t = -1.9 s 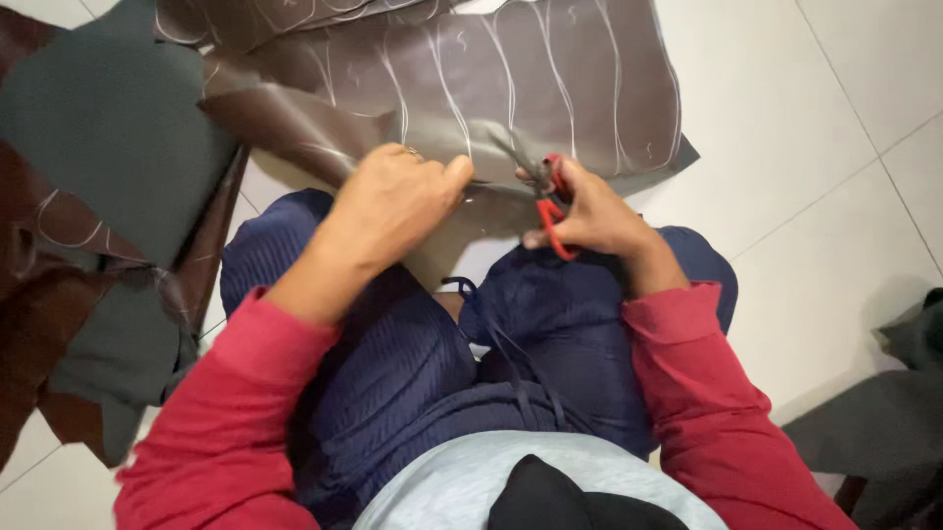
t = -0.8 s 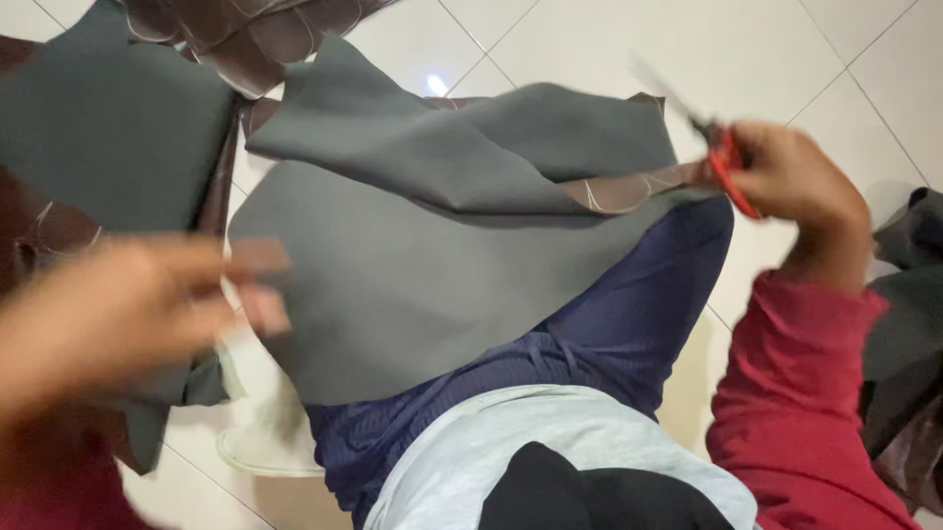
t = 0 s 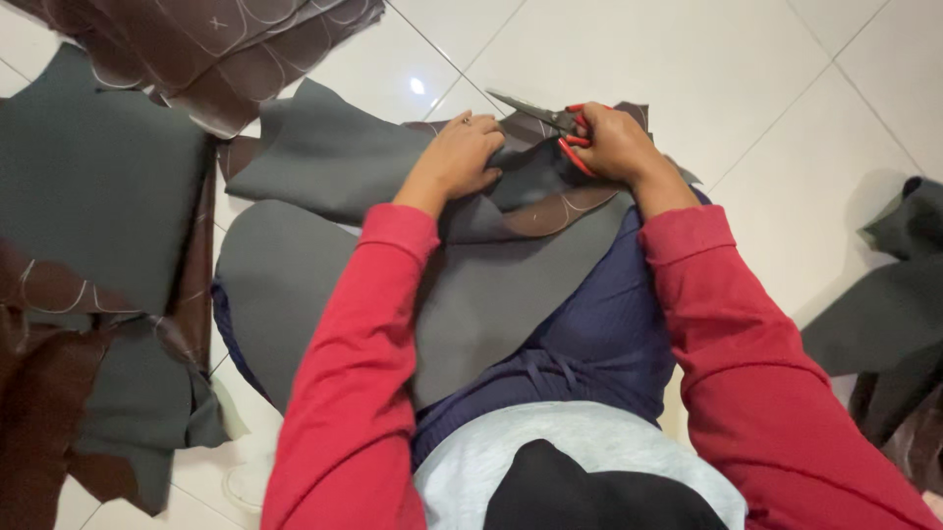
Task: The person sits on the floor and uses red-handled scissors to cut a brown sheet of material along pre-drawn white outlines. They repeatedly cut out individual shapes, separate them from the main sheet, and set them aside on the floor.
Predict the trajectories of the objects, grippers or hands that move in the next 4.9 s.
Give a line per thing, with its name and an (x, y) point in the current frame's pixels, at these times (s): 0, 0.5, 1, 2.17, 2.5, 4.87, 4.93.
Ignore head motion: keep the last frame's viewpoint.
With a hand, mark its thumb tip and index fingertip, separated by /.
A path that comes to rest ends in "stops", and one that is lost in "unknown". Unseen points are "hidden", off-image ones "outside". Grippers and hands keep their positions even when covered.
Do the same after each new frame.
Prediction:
red-handled scissors: (560, 125) (571, 171) (580, 274) (744, 103) (794, 51) hidden hidden
brown outlined sheet with grey backing: (442, 165) (466, 174) (475, 187) (475, 27) (465, 39) (418, 126) (418, 126)
left hand: (498, 176)/(496, 148) (469, 267)/(479, 227) (379, 242)/(364, 227) (204, 9)/outside (265, 79)/(287, 43) (391, 78)/(290, 54) (401, 89)/(332, 58)
right hand: (565, 143)/(582, 125) (583, 187)/(584, 160) (587, 294)/(599, 260) unknown

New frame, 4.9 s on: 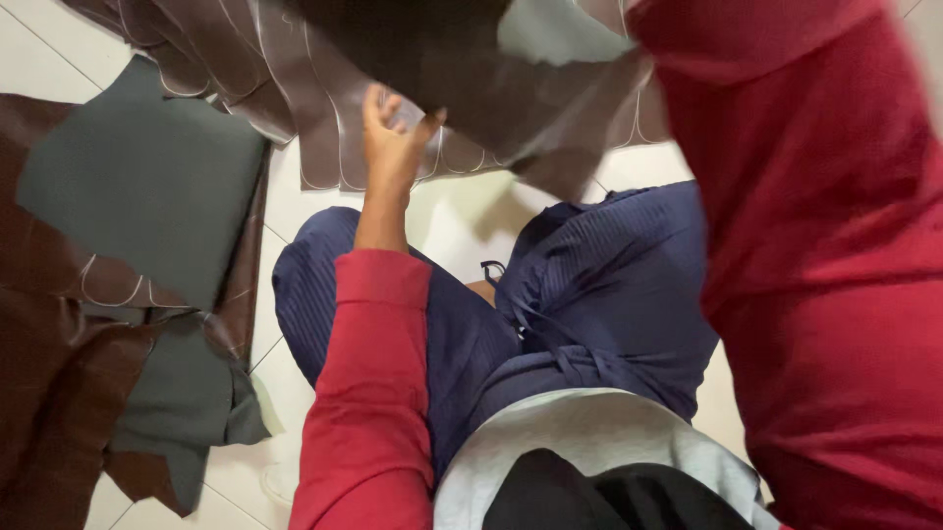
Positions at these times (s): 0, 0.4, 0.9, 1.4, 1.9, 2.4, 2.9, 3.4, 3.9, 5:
red-handled scissors: hidden hidden (788, 38) (795, 30) (632, 59) (625, 44) (525, 132) (615, 49) (732, 63) (772, 37)
brown outlined sheet with grey backing: hidden (520, 42) (491, 99) (513, 82) (525, 67) (529, 53) stops
brown outlined sheet with grey backing: (147, 191) (147, 191) (147, 191) (147, 191) (147, 191) (147, 191) (147, 148) outside (482, 79) (520, 0)
left hand: (438, 115)/(375, 88) (354, 74)/(352, 63) (317, 11)/outside (430, 101)/(370, 79) (406, 79)/(366, 67) (172, 198)/(102, 231) (161, 177)/(163, 190) outside (572, 123)/(549, 106) unknown

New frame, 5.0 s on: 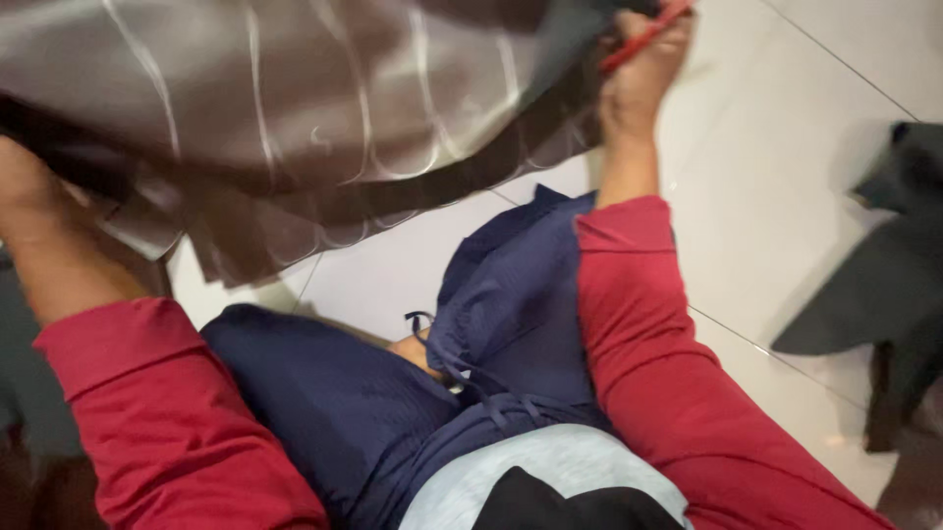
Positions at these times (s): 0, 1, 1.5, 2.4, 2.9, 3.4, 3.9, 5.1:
red-handled scissors: (648, 32) (620, 21) (597, 34) (549, 56) (368, 155) (393, 90) (618, 74) (530, 63)
brown outlined sheet with grey backing: (339, 88) (348, 123) (370, 105) (547, 60) (547, 60) (547, 60) (547, 60) hidden
brown outlined sheet with grey backing: (40, 347) (40, 347) (58, 333) (355, 107) (355, 104) (345, 99) (396, 93) (396, 87)
right hand: outside outside outside/(590, 1) (515, 41)/(550, 32) (376, 165)/(361, 110) (407, 97)/(405, 76) (586, 62)/(595, 79) (503, 102)/(546, 45)

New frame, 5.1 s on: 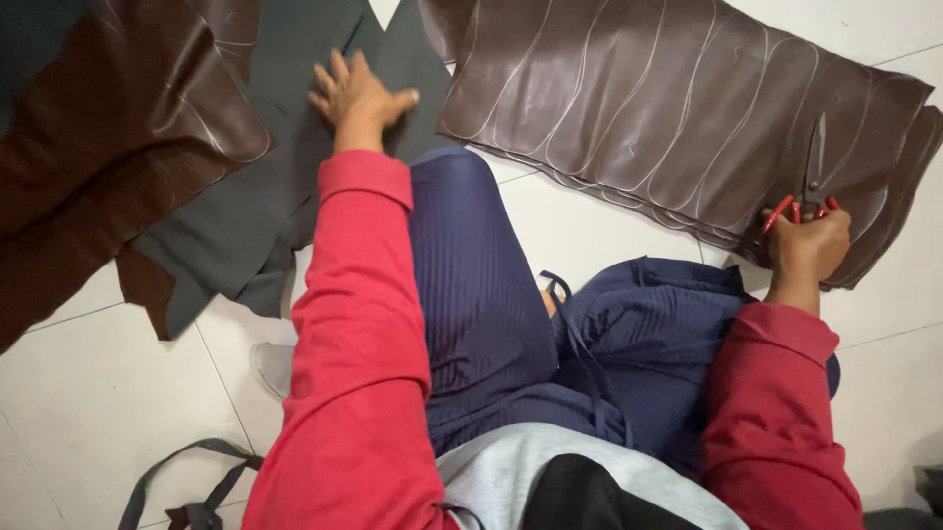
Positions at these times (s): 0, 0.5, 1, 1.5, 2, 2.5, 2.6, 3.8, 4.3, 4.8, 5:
red-handled scissors: (812, 194) (810, 194) (877, 206) (878, 205) (863, 194) outside outside (899, 129) (778, 124) hidden hidden
brown outlined sheet with grey backing: (383, 74) (260, 64) (601, 94) (656, 148) (656, 148) (735, 118) (762, 64) (778, 97) (756, 75) (748, 76) (800, 131)
left hand: (414, 95)/(360, 43) (209, 8)/outside (879, 161)/(886, 66) (570, 117)/(531, 82) (605, 121)/(594, 75) unknown
right hand: (759, 202)/(836, 193) (762, 201)/(833, 192) (864, 181)/(860, 197) (846, 180)/(859, 198) (813, 186)/(843, 204) outside outside (827, 155)/(847, 143) (752, 155)/(820, 119) (843, 281)/(878, 278) (837, 523)/outside

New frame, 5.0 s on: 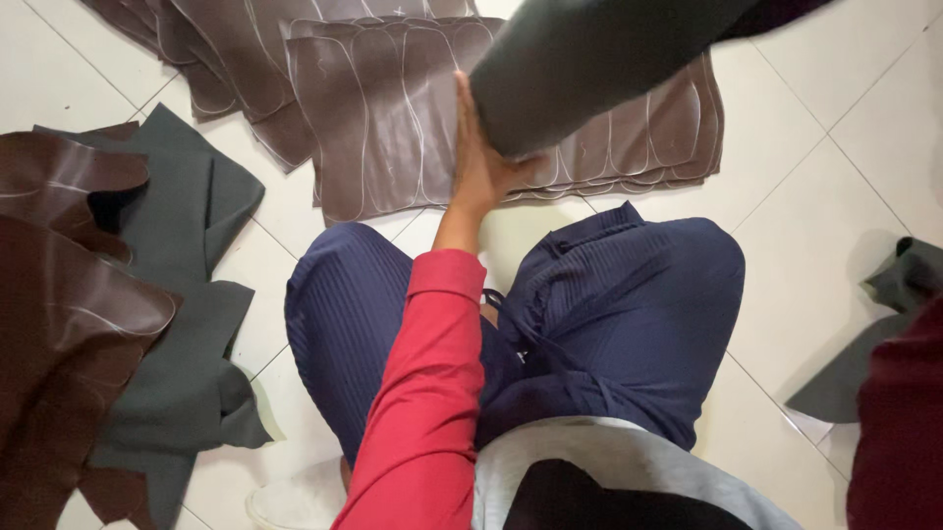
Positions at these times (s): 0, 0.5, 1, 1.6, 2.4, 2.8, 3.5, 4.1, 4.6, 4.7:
red-handled scissors: hidden hidden (714, 76) (641, 53) (595, 129) (588, 146) (527, 259) (544, 234) (542, 236) (536, 241)
brown outlined sheet with grey backing: (597, 66) (625, 134) (515, 91) (503, 75) (480, 100) (513, 122) (516, 142) (531, 141) (520, 144) (520, 138)
left hand: (545, 163)/(452, 81) (377, 137)/(377, 138) (362, 125)/(324, 127) (392, 166)/(359, 171) (346, 151)/(315, 148) (366, 166)/(304, 144) (309, 168)/(277, 123) (389, 125)/(371, 110) (520, 173)/(507, 159) (518, 169)/(516, 154)
right hand: (819, 345)/(846, 339) (842, 233)/(883, 233) (705, 57)/(736, 68) (630, 79)/(653, 55) (610, 144)/(615, 127) (570, 163)/(579, 174) (535, 248)/(506, 291) (545, 227)/(530, 267) (544, 235)/(530, 273) (541, 242)/(522, 281)

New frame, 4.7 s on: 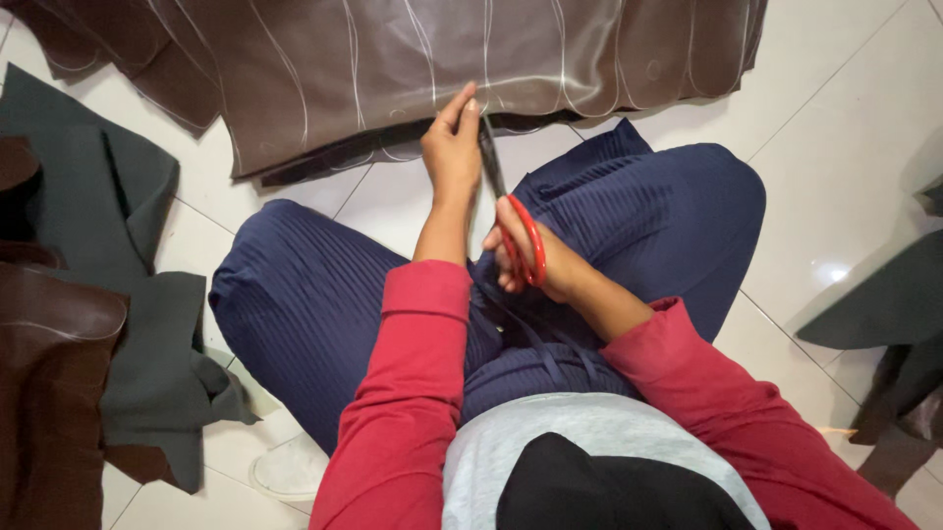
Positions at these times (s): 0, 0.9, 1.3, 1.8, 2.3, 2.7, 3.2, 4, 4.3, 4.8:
red-handled scissors: (502, 199) (517, 211) (515, 211) (499, 185) (507, 187) (505, 182) (506, 182) (505, 151) (506, 153) (505, 143)
brown outlined sheet with grey backing: (471, 59) (471, 70) (472, 60) (469, 76) stops
left hand: (476, 99)/(473, 77) (486, 138)/(476, 118) (486, 104)/(472, 100) (480, 131)/(468, 116) (472, 119)/(487, 158) (477, 117)/(481, 135) (476, 117)/(476, 132) (485, 116)/(484, 142) (484, 116)/(481, 141) (484, 116)/(477, 139)
right hand: (507, 202)/(491, 245) (529, 210)/(491, 251) (522, 216)/(490, 250) (503, 180)/(487, 229) (505, 183)/(495, 225) (508, 180)/(490, 226) (502, 184)/(494, 228) (506, 145)/(497, 196) (503, 149)/(496, 199) (503, 137)/(494, 188)

